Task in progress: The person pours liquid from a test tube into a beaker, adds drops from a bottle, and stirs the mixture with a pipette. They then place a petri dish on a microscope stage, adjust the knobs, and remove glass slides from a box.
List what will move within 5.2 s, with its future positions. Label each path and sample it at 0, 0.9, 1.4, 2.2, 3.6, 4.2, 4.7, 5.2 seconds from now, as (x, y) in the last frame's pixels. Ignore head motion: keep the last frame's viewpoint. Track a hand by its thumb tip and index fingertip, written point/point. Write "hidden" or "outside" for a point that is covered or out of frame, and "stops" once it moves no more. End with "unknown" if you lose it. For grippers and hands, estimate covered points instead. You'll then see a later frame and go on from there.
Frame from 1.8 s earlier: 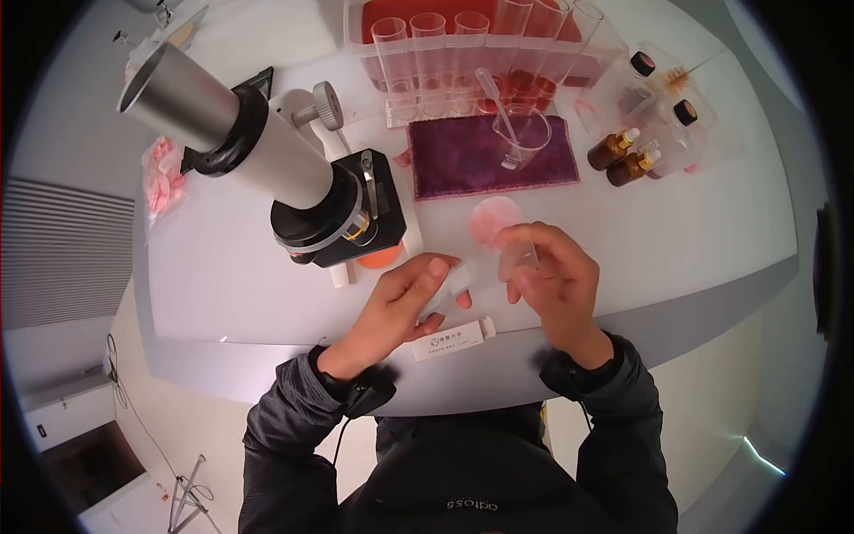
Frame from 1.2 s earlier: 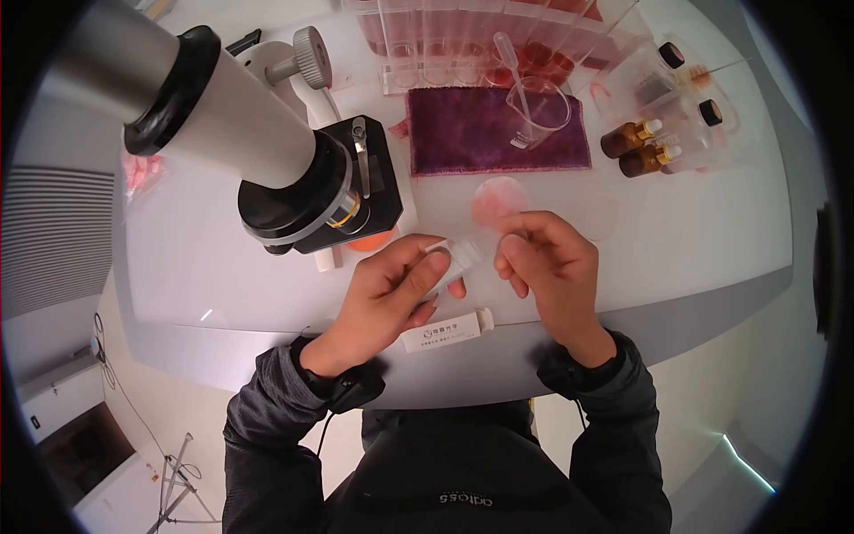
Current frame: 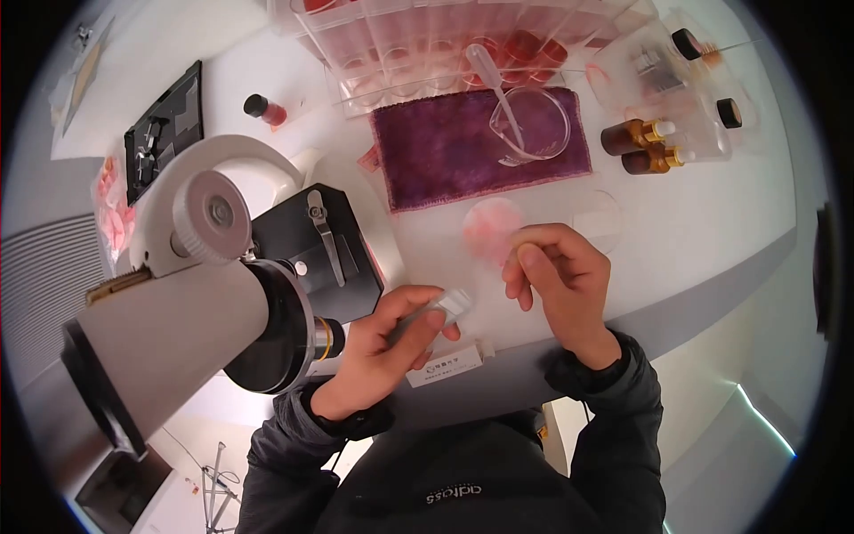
stack of glass slides: (440, 312) (438, 311) (438, 316) (432, 328) (424, 318) (431, 309) (441, 327) (446, 316)
single clear glass slide: (516, 248) (503, 277) (498, 281) (485, 298) (449, 355) (462, 289) hidden hidden
left hand: (435, 319)/(446, 296) (431, 317)/(447, 295) (435, 321)/(450, 298) (440, 330)/(450, 301) (393, 304)/(441, 269) (428, 316)/(451, 272) (441, 326)/(459, 282) (447, 339)/(464, 292)
right hand: (528, 248)/(513, 244) (523, 276)/(505, 262) (523, 278)/(503, 271) (526, 272)/(510, 276) (474, 362)/(483, 349) (495, 277)/(483, 271) (500, 302)/(496, 263) (477, 303)/(477, 268)

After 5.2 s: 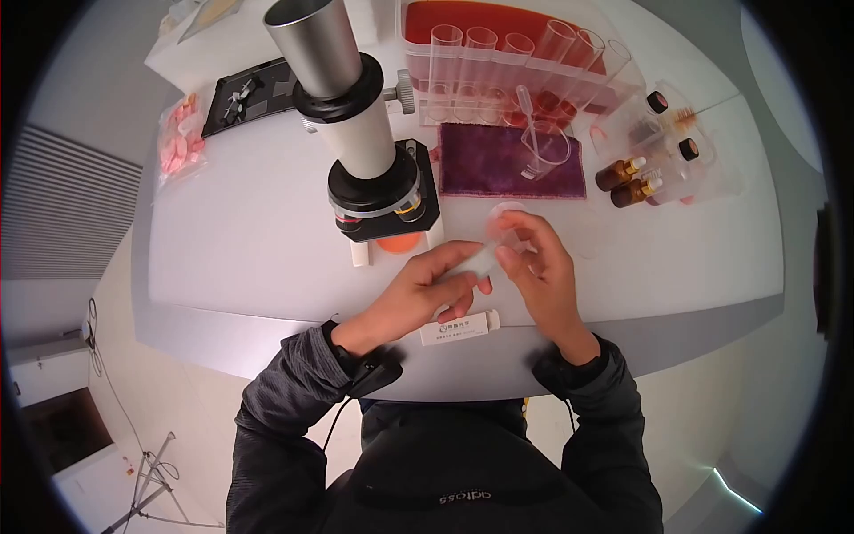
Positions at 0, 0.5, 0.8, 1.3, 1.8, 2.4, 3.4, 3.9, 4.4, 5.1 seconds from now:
stack of glass slides: (472, 264) (482, 271) (504, 274) (494, 270) (493, 275) (484, 274) (481, 279) (480, 272) stops
left hand: (471, 281)/(486, 253) (476, 286)/(481, 266) (479, 303)/(477, 290) (479, 301)/(473, 290) (477, 302)/(474, 289) (476, 299)/(471, 282) (469, 296)/(466, 278) stops
right hand: (498, 253)/(501, 229) (500, 274)/(498, 257) (507, 281)/(503, 258) (485, 295)/(490, 240) (486, 292)/(488, 245) (479, 294)/(480, 252) (476, 293)/(476, 259) (477, 289)/(483, 252) (477, 288)/(485, 251) (484, 283)/(490, 246)

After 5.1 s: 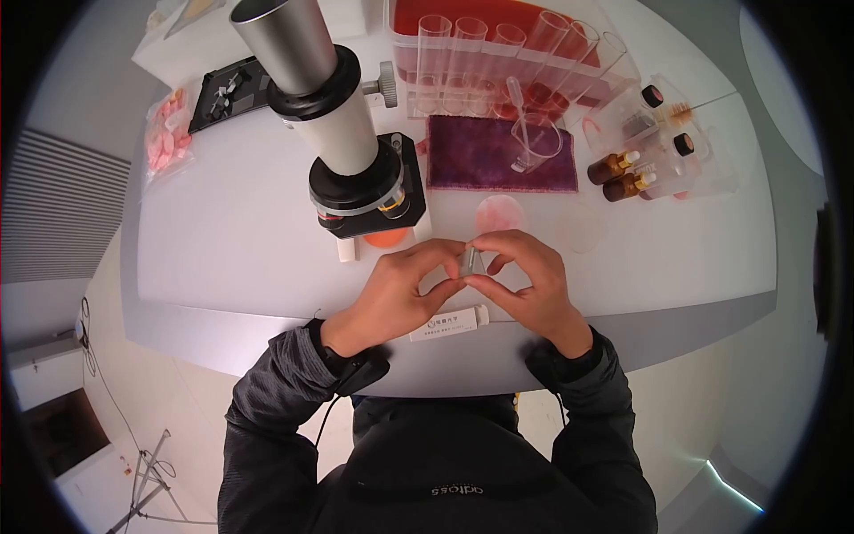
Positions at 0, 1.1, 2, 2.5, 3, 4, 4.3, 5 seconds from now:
stack of glass slides: (470, 262) (475, 264) (476, 260) (468, 269) (466, 270) (467, 285) (473, 280) (474, 274)
left hand: (460, 286)/(450, 273) (460, 289)/(455, 274) (468, 292)/(459, 278) (461, 280)/(457, 269) (457, 272)/(459, 263) (453, 269)/(461, 259) (458, 278)/(470, 267) (461, 281)/(471, 265)
right hand: (472, 279)/(478, 242) (473, 288)/(475, 247) (477, 281)/(477, 238) (481, 269)/(481, 227) (479, 271)/(481, 228) (497, 299)/(501, 294) (497, 268)/(500, 264) (490, 262)/(488, 242)

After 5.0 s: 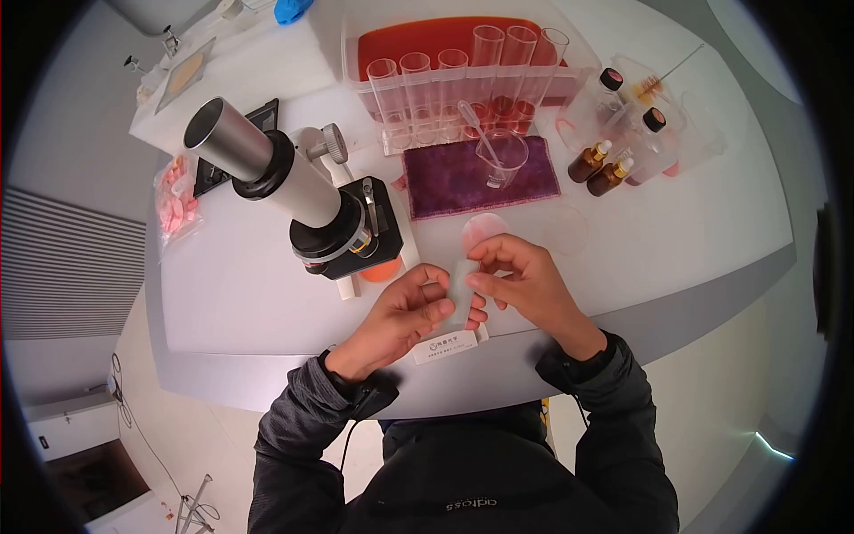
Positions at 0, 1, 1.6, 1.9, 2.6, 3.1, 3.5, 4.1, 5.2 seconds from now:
stack of glass slides: (459, 294) (452, 287) (459, 293) (506, 279) (495, 248) (488, 269) stops
small white cardboard slide box: (446, 346) (446, 346) (446, 346) (449, 341) (444, 310) (429, 289) stops
left hand: (447, 302)/(455, 286) (446, 294)/(461, 279) (454, 305)/(461, 277) (457, 349)/(461, 293) (440, 329)/(467, 309) (436, 317)/(463, 305) (435, 314)/(463, 304) stops
right hand: (472, 280)/(470, 262) (467, 288)/(453, 251) (481, 278)/(472, 268) (530, 269)/(524, 257) (521, 238)/(512, 229) (516, 253)/(507, 244) stops

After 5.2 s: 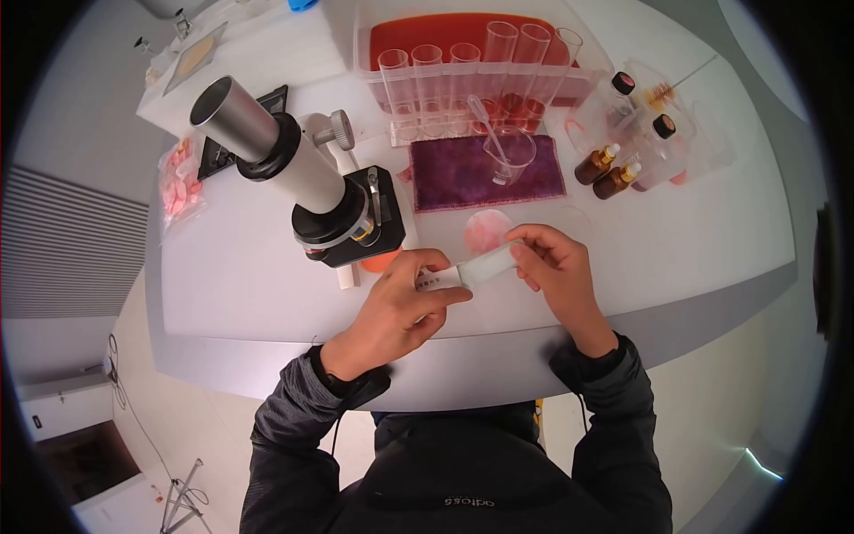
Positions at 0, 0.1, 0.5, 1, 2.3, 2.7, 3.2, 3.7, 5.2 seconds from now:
stack of glass slides: (490, 263) (489, 263) (492, 261) (492, 260) (495, 271) (487, 278) (480, 279) (467, 282) hidden
left hand: (434, 303)/(466, 297) (435, 303)/(466, 296) (439, 302)/(463, 283) (441, 302)/(458, 277) (441, 301)/(454, 272) (447, 306)/(458, 273) (453, 310)/(457, 271) stops
right hand: (515, 248)/(507, 240) (514, 248)/(507, 239) (515, 246)/(509, 235) (517, 244)/(512, 232) (499, 289)/(495, 259) (488, 297)/(485, 269) (486, 300)/(481, 265) (486, 298)/(483, 275) (489, 289)/(482, 272)

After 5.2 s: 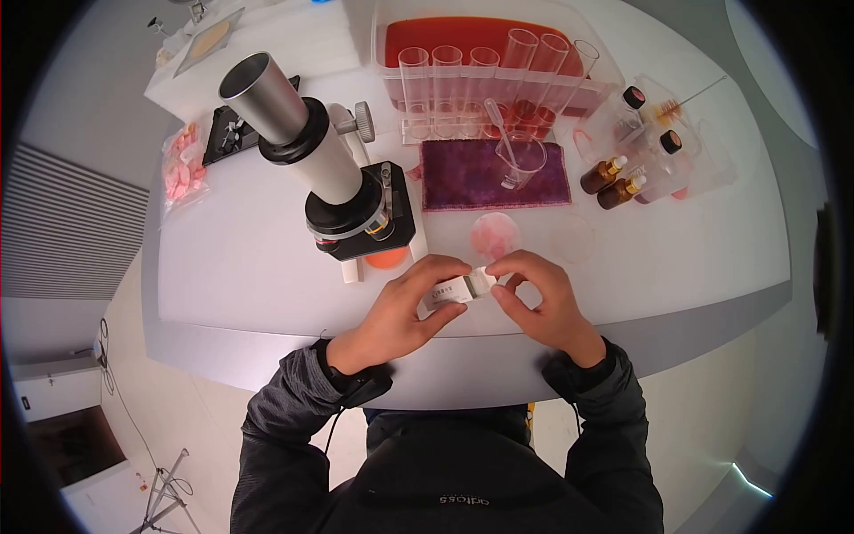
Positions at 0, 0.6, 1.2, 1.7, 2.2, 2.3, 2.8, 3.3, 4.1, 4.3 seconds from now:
small white cardboard slide box: (450, 291) (471, 298) (476, 304) (479, 292) stops
left hand: (460, 311)/(468, 272) (464, 316)/(475, 286) (459, 313)/(470, 302) (449, 308)/(486, 297) (455, 307)/(483, 295) (455, 307)/(483, 294) (448, 304)/(477, 295) (457, 301)/(458, 277) (456, 303)/(468, 294) (456, 304)/(467, 296)
right hand: (494, 290)/(489, 273) (509, 281)/(512, 274) (501, 301)/(507, 297) (504, 290)/(508, 285) (502, 292)/(506, 287) (501, 291)/(507, 286) (500, 289)/(503, 281) (502, 291)/(495, 277) (492, 299)/(493, 284) (493, 300)/(487, 285)

